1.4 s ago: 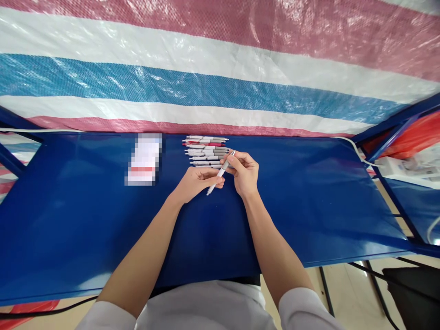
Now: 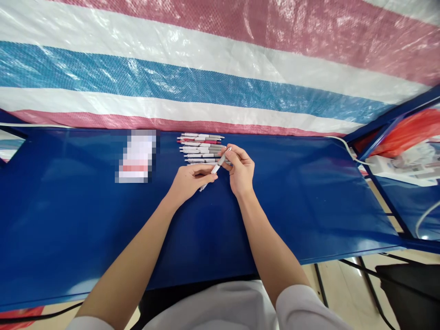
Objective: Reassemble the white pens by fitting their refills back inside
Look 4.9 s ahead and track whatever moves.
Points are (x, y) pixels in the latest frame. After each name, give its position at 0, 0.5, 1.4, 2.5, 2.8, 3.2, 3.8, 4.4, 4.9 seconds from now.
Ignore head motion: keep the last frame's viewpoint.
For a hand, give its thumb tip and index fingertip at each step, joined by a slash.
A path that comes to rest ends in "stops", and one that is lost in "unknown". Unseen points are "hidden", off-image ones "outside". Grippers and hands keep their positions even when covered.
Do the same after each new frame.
white pen barrel: (210, 178) (207, 184) (207, 182) (208, 171) (205, 182) (202, 181) (201, 187) (199, 186) (190, 174)
grey pen grip section: (224, 157) (222, 159) (222, 160) (220, 157) (219, 157) (219, 159) (222, 156) (231, 139) (220, 162)
thin black pen refill: hidden hidden hidden hidden hidden hidden (214, 170) (212, 165) (191, 150)
left hand: (219, 176)/(218, 168) (215, 176)/(218, 176) (215, 175)/(218, 174) (216, 175)/(214, 168) (215, 174)/(218, 173) (214, 173)/(215, 170) (213, 177)/(218, 173) (209, 177)/(214, 173) (189, 163)/(194, 156)
right hand: (226, 151)/(228, 147) (225, 153)/(226, 145) (224, 154)/(226, 148) (221, 154)/(225, 146) (221, 155)/(224, 146) (219, 155)/(223, 146) (224, 153)/(227, 143) (236, 137)/(239, 124) (219, 163)/(212, 156)

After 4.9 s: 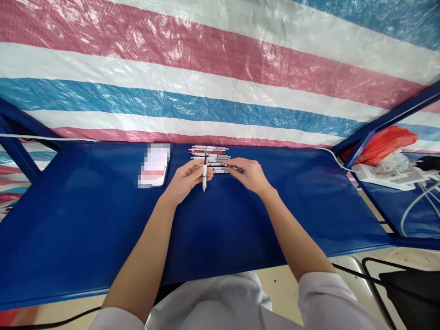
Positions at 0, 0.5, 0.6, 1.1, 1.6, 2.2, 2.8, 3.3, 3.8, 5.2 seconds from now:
white pen barrel: (205, 178) (201, 174) (201, 175) (202, 175) (208, 177) (215, 176) (221, 181) (214, 181) (208, 176) (217, 181)
grey pen grip section: (230, 168) (214, 173) hidden hidden hidden (224, 176) hidden hidden hidden hidden
thin black pen refill: (206, 159) (200, 153) (200, 153) (202, 154) (215, 157) (223, 170) (227, 171) (244, 165) (229, 173) (227, 175)
left hand: (205, 168)/(207, 163) (201, 165)/(201, 160) (201, 165)/(200, 160) (202, 166)/(203, 160) (214, 168)/(213, 162) (220, 177)/(221, 171) (228, 185)/(226, 174) (220, 176)/(220, 172) (212, 170)/(205, 165) (221, 183)/(220, 180)
right hand: (228, 169)/(222, 163) (218, 175)/(212, 176) (216, 174)/(212, 177) (215, 173)/(211, 175) (228, 164)/(228, 158) (230, 165)/(227, 162) (230, 167)/(230, 165) (251, 157)/(250, 152) (235, 164)/(231, 159) (232, 166)/(232, 164)

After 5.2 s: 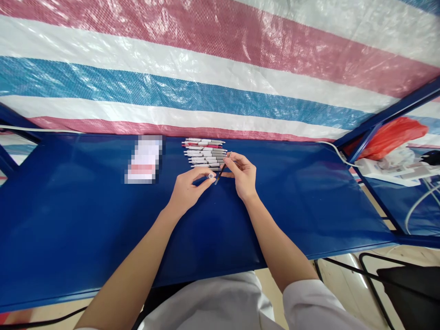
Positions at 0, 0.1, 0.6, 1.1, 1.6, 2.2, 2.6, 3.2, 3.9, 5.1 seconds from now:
white pen barrel: (210, 176) (209, 176) (211, 180) (200, 168) (198, 169) (199, 170) (201, 170) (199, 169) (200, 173) (207, 169)
thin black pen refill: (221, 170) (221, 169) (221, 170) (220, 170) (219, 170) (226, 169) (228, 169) (230, 166) (224, 170) (228, 155)
left hand: (215, 179)/(213, 175) (213, 178)/(214, 175) (214, 179)/(215, 178) (202, 165)/(196, 158) (202, 164)/(197, 155) (204, 165)/(199, 155) (206, 166)/(201, 157) (201, 163)/(197, 155) (205, 168)/(202, 158) (212, 174)/(210, 167)
right hand: (227, 159)/(227, 157) (226, 160)/(227, 157) (226, 159)/(227, 157) (227, 158)/(225, 153) (225, 161)/(221, 156) (229, 166)/(224, 165) (229, 168)/(224, 167) (239, 155)/(238, 151) (232, 157)/(231, 154) (240, 145)/(240, 142)

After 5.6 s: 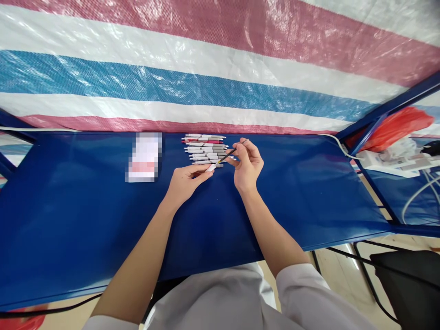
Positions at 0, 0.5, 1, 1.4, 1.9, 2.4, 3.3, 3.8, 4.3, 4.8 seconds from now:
white pen barrel: (210, 170) (208, 168) (209, 168) (206, 168) (192, 165) (190, 167) (194, 170) (196, 170) (203, 170) (206, 171)
grey pen grip section: (219, 165) (219, 165) (219, 165) (219, 165) (219, 165) (208, 166) (225, 163) (228, 163) (238, 148) (236, 143)
thin black pen refill: (229, 154) (216, 159) (216, 159) (212, 159) (198, 147) (198, 144) (201, 145) (202, 148) (212, 158) (215, 160)
left hand: (214, 173)/(213, 165) (211, 170)/(214, 163) (214, 171)/(214, 164) (210, 169)/(211, 164) (196, 161)/(196, 155) (196, 160)/(196, 154) (200, 161)/(197, 155) (202, 163)/(199, 157) (210, 171)/(207, 166) (212, 172)/(211, 167)
right hand: (240, 145)/(241, 141) (221, 154)/(223, 153) (219, 155)/(219, 153) (217, 154)/(216, 154) (210, 160)/(208, 155) (216, 166)/(213, 167) (223, 159)/(223, 155) (228, 160)/(227, 154) (238, 145)/(242, 143) (237, 140)/(244, 139)

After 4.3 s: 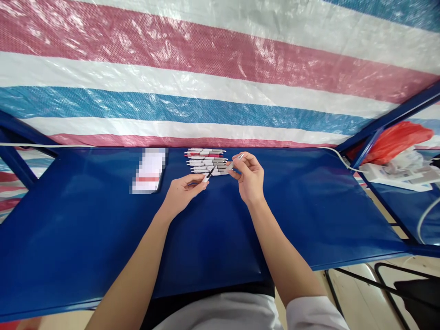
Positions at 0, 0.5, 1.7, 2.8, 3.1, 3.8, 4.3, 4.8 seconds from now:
white pen barrel: (203, 182) (205, 184) (214, 189) (212, 186) (209, 181) (211, 185) stops
grey pen grip section: (234, 162) (233, 157) (231, 171) (228, 176) (223, 169) (227, 171) (225, 172) (224, 169)
left hand: (209, 184)/(207, 179) (211, 185)/(210, 180) (221, 185)/(222, 181) (217, 190)/(219, 181) (214, 186)/(216, 178) (215, 186)/(217, 185) (215, 188)/(216, 188) (213, 185)/(216, 190)
right hand: (234, 159)/(239, 158) (233, 155)/(241, 154) (232, 169)/(236, 165) (228, 168)/(236, 174) (226, 163)/(227, 161) (227, 163)/(229, 163) (224, 165)/(228, 169) (226, 163)/(226, 162)

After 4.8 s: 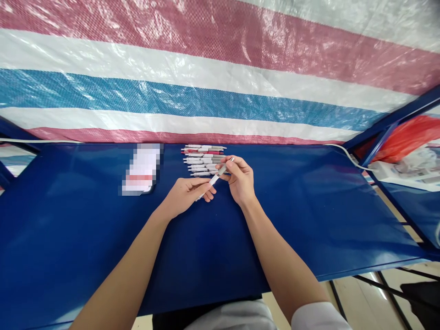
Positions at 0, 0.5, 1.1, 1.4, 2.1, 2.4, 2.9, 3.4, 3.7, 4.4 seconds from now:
white pen barrel: (208, 187) (213, 185) (210, 186) (207, 187) (207, 187) (214, 184) (211, 188) (213, 182) (210, 193) (214, 180)
left hand: (213, 185)/(216, 191) (215, 185)/(217, 193) (212, 183)/(216, 193) (212, 182)/(216, 191) (215, 182)/(218, 191) (218, 185)/(220, 186) (218, 184)/(222, 193) (215, 184)/(217, 181) (216, 187)/(220, 196) (216, 184)/(218, 181)
right hand: (228, 160)/(227, 160) (227, 160)/(232, 162) (224, 161)/(232, 166) (227, 160)/(226, 158) (229, 161)/(228, 157) (230, 162)/(237, 167) (231, 162)/(231, 159) (228, 160)/(234, 165) (229, 164)/(227, 162) (229, 159)/(232, 161)

